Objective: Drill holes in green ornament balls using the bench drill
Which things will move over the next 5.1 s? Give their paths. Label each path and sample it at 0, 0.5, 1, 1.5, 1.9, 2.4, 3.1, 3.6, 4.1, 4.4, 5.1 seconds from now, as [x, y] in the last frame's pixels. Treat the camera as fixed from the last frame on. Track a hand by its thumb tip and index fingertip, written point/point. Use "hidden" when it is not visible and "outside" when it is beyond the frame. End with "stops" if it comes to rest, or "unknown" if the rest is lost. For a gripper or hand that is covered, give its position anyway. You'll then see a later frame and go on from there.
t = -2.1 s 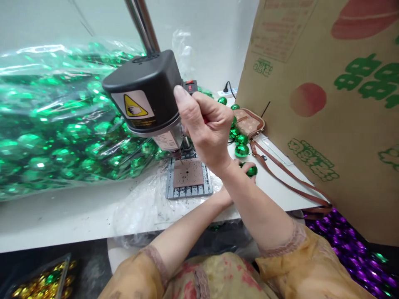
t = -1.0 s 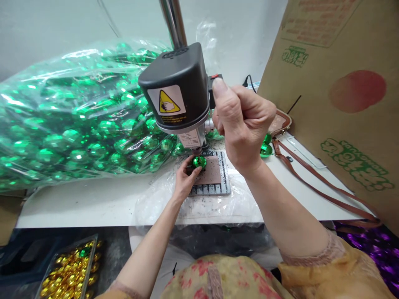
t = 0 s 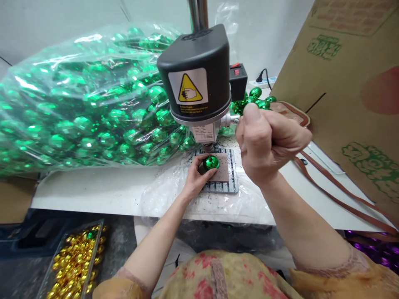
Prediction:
shiny green ornament ball: [211, 163] [211, 163] [211, 163] [210, 165] [209, 188] hidden hidden hidden hidden hidden hidden
shiny green ornament ball: [285, 150] [285, 150] [285, 150] [285, 150] [285, 150] [285, 150] [291, 159] [200, 168] [207, 161] [212, 161] [212, 163]
metal drill feed lever: [242, 122] [237, 129] [236, 130] [237, 132] [242, 116] [248, 111] [256, 107] [250, 111] [247, 111] [248, 111] [243, 114]
left hand: [217, 168]/[209, 156] [217, 169]/[209, 157] [217, 169]/[209, 156] [217, 169]/[209, 156] [218, 196]/[209, 183] [236, 227]/[245, 223] [290, 165]/[296, 155] [199, 168]/[193, 159] [209, 164]/[202, 151] [214, 167]/[208, 153] [216, 169]/[208, 156]
right hand: [246, 108]/[251, 151] [246, 126]/[250, 160] [237, 139]/[258, 165] [236, 143]/[256, 168] [248, 63]/[254, 120] [251, 64]/[256, 118] [267, 53]/[252, 114] [256, 61]/[254, 120] [257, 58]/[255, 121] [252, 58]/[254, 120] [249, 77]/[252, 134]

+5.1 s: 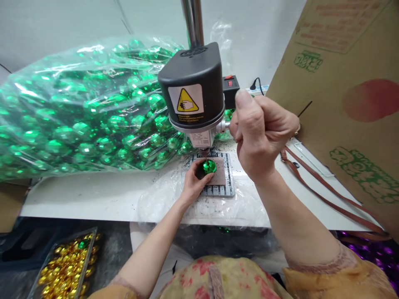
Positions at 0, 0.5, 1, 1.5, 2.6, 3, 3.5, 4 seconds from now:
shiny green ornament ball: [275, 143] [275, 143] [275, 143] [275, 143] [275, 143] [276, 140] [278, 164] [198, 168]
metal drill feed lever: [234, 124] [231, 132] [231, 134] [232, 135] [239, 118] [258, 116] [259, 115] [241, 120]
left hand: [213, 173]/[206, 160] [213, 173]/[206, 160] [214, 173]/[206, 161] [213, 173]/[206, 160] [228, 237]/[239, 238] [275, 151]/[285, 138] [276, 170]/[275, 156] [197, 168]/[193, 159]
right hand: [238, 94]/[243, 141] [238, 129]/[244, 160] [233, 139]/[245, 166] [229, 149]/[250, 172] [245, 76]/[238, 123] [235, 79]/[248, 122] [235, 81]/[251, 124] [252, 78]/[244, 127]

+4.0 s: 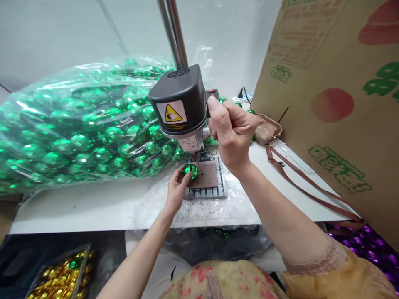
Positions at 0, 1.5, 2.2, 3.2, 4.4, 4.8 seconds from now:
shiny green ornament ball: [191, 172] [199, 170] [199, 171] [217, 233] hidden hidden
metal drill feed lever: [214, 127] [210, 136] [210, 140] [210, 131] [228, 120] [228, 120]
left hand: [190, 172]/[186, 164] [207, 175]/[200, 163] [207, 176]/[200, 163] [221, 247]/[230, 243] unknown
right hand: [214, 98]/[218, 132] [214, 135]/[223, 160] [212, 150]/[230, 169] [208, 99]/[215, 133] [208, 93]/[225, 128] [208, 93]/[225, 128]

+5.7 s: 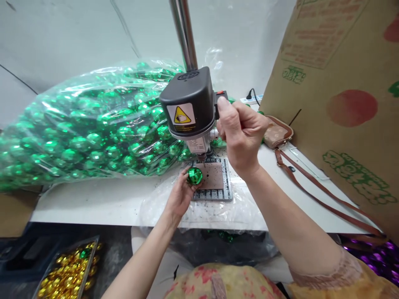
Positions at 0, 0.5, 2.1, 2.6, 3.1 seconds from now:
shiny green ornament ball: [195, 176] [200, 171] [206, 172] stops
metal drill feed lever: [223, 130] [222, 128] [218, 139] [218, 140] [217, 135]
left hand: [189, 171]/[191, 166] [203, 175]/[197, 164] [212, 177]/[206, 164] stops
right hand: [220, 101]/[228, 135] [222, 101]/[226, 133] [221, 142]/[235, 166] [221, 150]/[237, 170] [220, 130]/[228, 158]

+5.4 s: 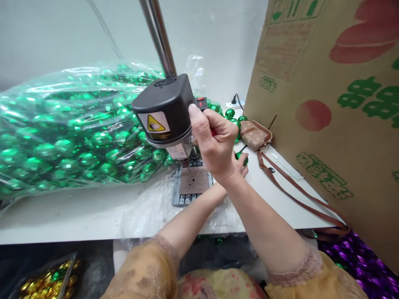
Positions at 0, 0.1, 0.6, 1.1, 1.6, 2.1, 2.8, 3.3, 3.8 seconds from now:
shiny green ornament ball: [242, 159] [242, 172] [176, 191] [184, 176] [191, 177] stops
metal drill feed lever: [206, 132] [201, 134] [195, 141] [196, 140] [195, 139] [192, 142] [195, 147] stops
left hand: [245, 167]/[248, 156] [242, 179]/[242, 167] [169, 189]/[173, 187] [186, 179]/[180, 169] [196, 182]/[189, 169] [199, 183]/[191, 169] stops
right hand: [192, 106]/[205, 140] [193, 107]/[204, 141] [192, 109]/[202, 142] [193, 110]/[201, 140] [191, 109]/[203, 141] [194, 117]/[201, 148] [197, 146]/[207, 171] [197, 153]/[212, 174] [197, 158]/[216, 177]

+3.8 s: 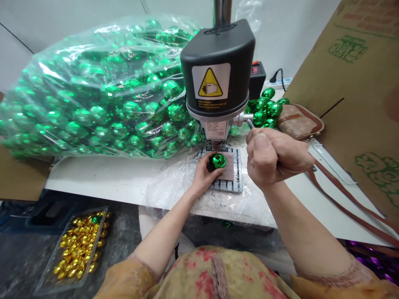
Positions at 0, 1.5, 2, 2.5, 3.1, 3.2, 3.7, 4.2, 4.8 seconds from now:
shiny green ornament ball: hidden hidden hidden [253, 183] [208, 158] [211, 159] [215, 161] stops
metal drill feed lever: [252, 126] [278, 99] [294, 99] [284, 102] [271, 105] [272, 103] [269, 106] [265, 112] [253, 122]
left hand: [224, 167]/[217, 152] [255, 193]/[267, 190] unknown
right hand: [255, 137]/[271, 164] [280, 53]/[276, 112] [275, 51]/[285, 110] [286, 55]/[279, 117] [297, 53]/[271, 118] [296, 53]/[273, 118] [280, 62]/[276, 119] [276, 82]/[272, 134] [265, 123]/[267, 156]

